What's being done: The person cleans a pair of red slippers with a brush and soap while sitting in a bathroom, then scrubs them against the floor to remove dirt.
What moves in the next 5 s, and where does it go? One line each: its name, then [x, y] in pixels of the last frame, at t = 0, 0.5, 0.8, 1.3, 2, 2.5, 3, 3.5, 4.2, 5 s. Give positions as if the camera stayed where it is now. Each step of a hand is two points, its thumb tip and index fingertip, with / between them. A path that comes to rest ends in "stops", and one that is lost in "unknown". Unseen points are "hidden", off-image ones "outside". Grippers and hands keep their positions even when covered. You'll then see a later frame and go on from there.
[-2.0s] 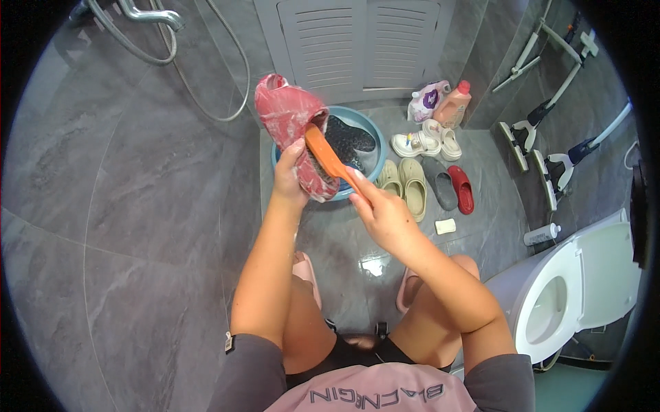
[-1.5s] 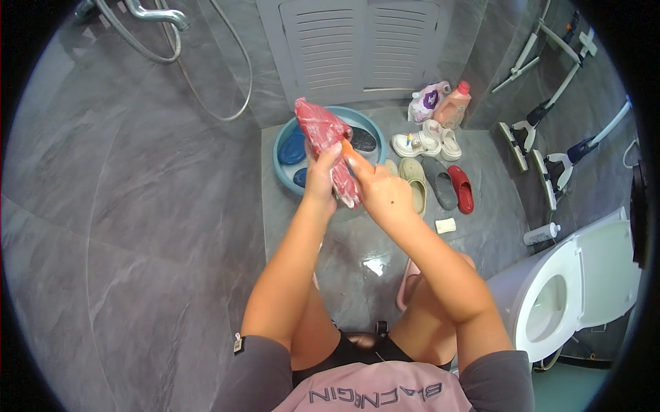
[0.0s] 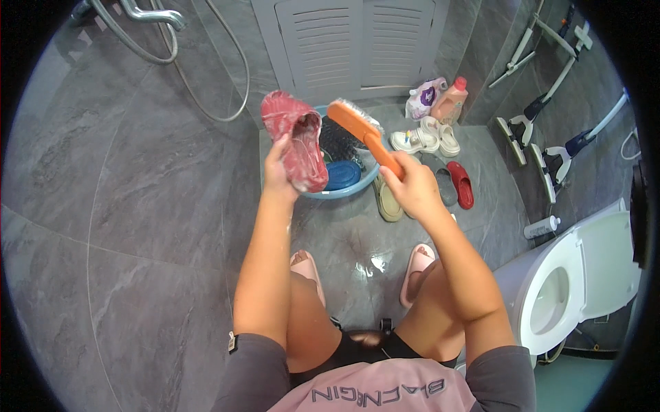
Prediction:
red slipper: [295, 140] [318, 125] [285, 126] [310, 127] [309, 123] [346, 142] [273, 136] [349, 145] [271, 139] [264, 126]
orange scrub brush: [366, 134] [347, 161] [315, 181] [336, 168] [345, 163] [374, 142] [317, 200] [346, 91] [306, 197] [305, 189]
left hand: [284, 137]/[307, 128] [310, 153]/[334, 138] [268, 139]/[308, 126] [310, 148]/[337, 133] [331, 157]/[328, 131] [360, 170]/[355, 142] [268, 159]/[290, 140] [359, 170]/[360, 147] [251, 154]/[291, 135] [255, 142]/[288, 128]
right hand: [379, 172]/[385, 161] [346, 183]/[350, 145] [339, 212]/[337, 179] [352, 195]/[353, 164] [365, 188]/[364, 160] [368, 153]/[370, 141] [342, 233]/[334, 201] [370, 152]/[372, 147] [341, 228]/[329, 199] [336, 220]/[328, 196]

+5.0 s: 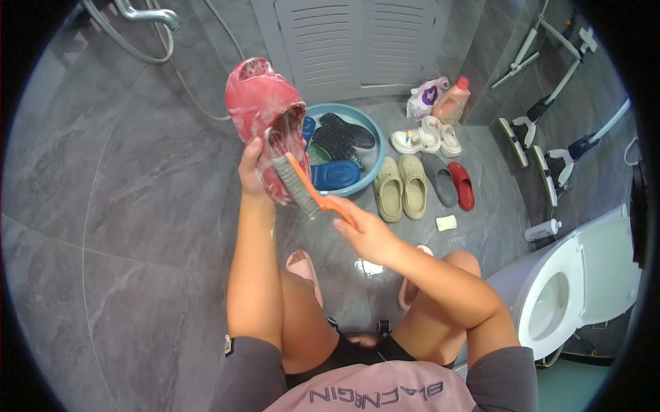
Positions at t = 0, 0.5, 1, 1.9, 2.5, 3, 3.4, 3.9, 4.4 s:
red slipper: [267, 126] [350, 164] [349, 143] [357, 186] [355, 190] [327, 177] [315, 171] [319, 180] [328, 178]
orange scrub brush: [307, 190] [364, 116] [404, 117] [384, 127] [380, 127] [345, 173] [343, 167] [336, 163] [374, 177]
left hand: [258, 141]/[292, 127] [353, 185]/[340, 140] [340, 190]/[324, 133] [357, 168]/[351, 144] [356, 172]/[350, 150] [336, 161]/[325, 139] [308, 144]/[299, 130] [309, 146]/[302, 135] [303, 139]/[305, 134]
right hand: [338, 223]/[331, 198] [387, 160]/[385, 130] [412, 147]/[415, 124] [380, 177]/[396, 149] [383, 177]/[388, 146] [365, 206]/[366, 173] [372, 197]/[374, 180] [369, 188]/[373, 179] [376, 188]/[385, 183]

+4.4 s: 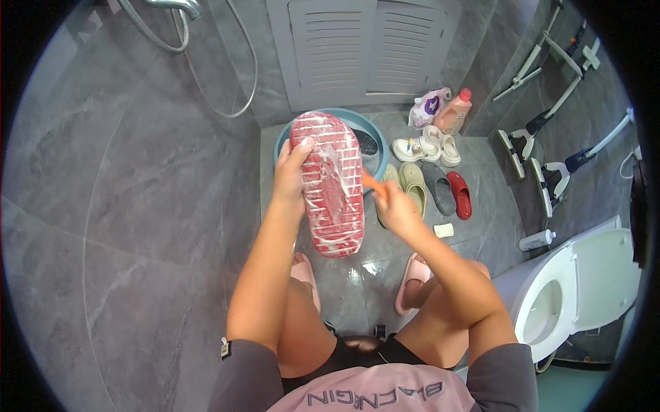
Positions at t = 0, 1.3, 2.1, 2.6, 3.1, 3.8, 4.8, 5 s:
red slipper: [330, 182] [359, 180] [351, 171] [360, 186] [368, 154] [330, 152] [340, 160] [342, 157]
orange scrub brush: [373, 183] [387, 148] [344, 183] [423, 133] [442, 144] [345, 161] [370, 167] [366, 173]
left hand: [307, 143]/[309, 137] [352, 201]/[352, 183] [337, 198]/[336, 174] [340, 208]/[348, 193] [326, 154]/[335, 145] [305, 147]/[311, 145] [312, 149]/[318, 152] [307, 147]/[313, 149]
right hand: [375, 193]/[384, 189] [392, 189]/[391, 165] [371, 204]/[369, 177] [408, 154]/[411, 154] [426, 149]/[427, 148] [357, 198]/[361, 168] [382, 194]/[384, 190] [383, 200]/[384, 193]

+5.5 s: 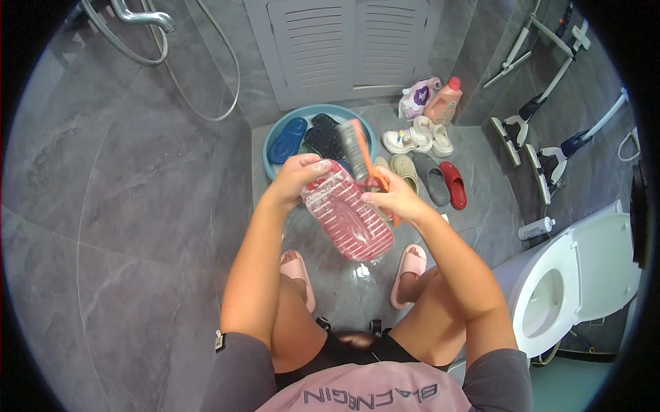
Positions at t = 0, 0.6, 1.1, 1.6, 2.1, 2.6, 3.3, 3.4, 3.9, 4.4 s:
red slipper: [345, 211] [336, 181] [332, 175] [330, 192] [336, 185] [336, 190] [328, 180] [333, 181] [343, 178] [354, 193]
orange scrub brush: [364, 160] [372, 140] [354, 152] [345, 150] [360, 136] [361, 128] [366, 165] [368, 168] [383, 130] [369, 134]
left hand: [322, 163]/[329, 168] [334, 163]/[327, 145] [333, 164]/[324, 143] [338, 173]/[325, 157] [337, 180]/[323, 164] [340, 177]/[329, 158] [318, 150]/[315, 145] [323, 154]/[321, 152] [328, 157]/[326, 183] [347, 170]/[348, 190]
right hand: [362, 191]/[366, 178] [370, 168]/[382, 136] [365, 180]/[365, 149] [355, 180]/[358, 148] [360, 171]/[361, 139] [366, 165]/[368, 132] [344, 188]/[370, 153] [346, 187]/[362, 162] [372, 156]/[383, 129] [370, 165]/[374, 134]

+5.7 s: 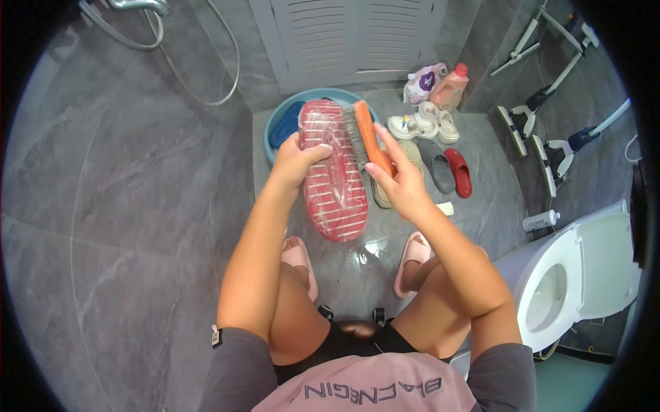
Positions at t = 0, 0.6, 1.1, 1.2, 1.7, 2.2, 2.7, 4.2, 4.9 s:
red slipper: [332, 171] [315, 147] [276, 141] [290, 135] [291, 132] [308, 136] [317, 139] [342, 149] [344, 113]
orange scrub brush: [368, 139] [342, 153] [335, 152] [329, 153] [349, 144] [387, 135] [371, 148] [377, 131] [395, 157]
left hand: [325, 147]/[326, 133] [311, 133]/[301, 126] [267, 131]/[254, 130] [277, 129]/[263, 126] [275, 126]/[263, 113] [299, 140]/[290, 110] [317, 157]/[309, 123] [336, 167]/[330, 157] [329, 148]/[307, 113]
right hand: [365, 173]/[371, 140] [351, 183]/[351, 147] [342, 186]/[341, 151] [340, 185]/[340, 148] [358, 172]/[359, 137] [390, 147]/[391, 126] [372, 175]/[375, 141] [402, 160]/[389, 133] [384, 160]/[378, 164]

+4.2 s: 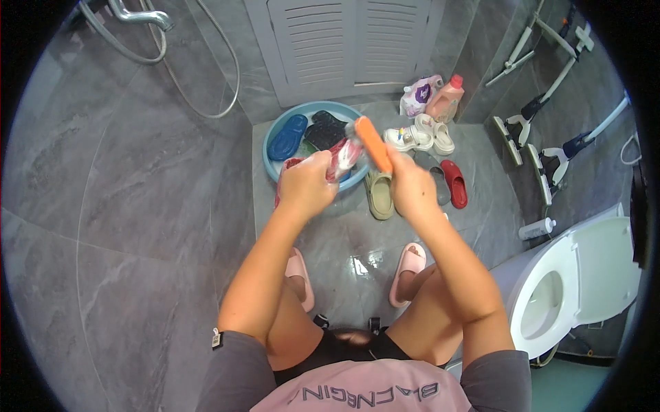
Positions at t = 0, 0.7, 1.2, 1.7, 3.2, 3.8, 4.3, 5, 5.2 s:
red slipper: [338, 163] [340, 128] [309, 146] [332, 166] [337, 192] [328, 180] [361, 202] [346, 167] [335, 165]
orange scrub brush: [372, 145] [389, 171] [352, 187] [355, 154] [395, 137] [389, 142] [424, 147] [376, 144] [366, 143]
left hand: [332, 180]/[326, 171] [325, 162]/[304, 129] [300, 133]/[322, 147] [314, 134]/[333, 148] [328, 160]/[344, 178] [348, 174]/[369, 165] [370, 178]/[381, 182] [339, 158]/[334, 147] [328, 157]/[323, 143]
right hand: [395, 174]/[384, 147] [378, 174]/[373, 177] [342, 199]/[341, 187] [368, 188]/[356, 163] [407, 159]/[409, 130] [391, 152]/[383, 146] [395, 160]/[401, 148] [371, 162]/[378, 126] [365, 166]/[372, 129]

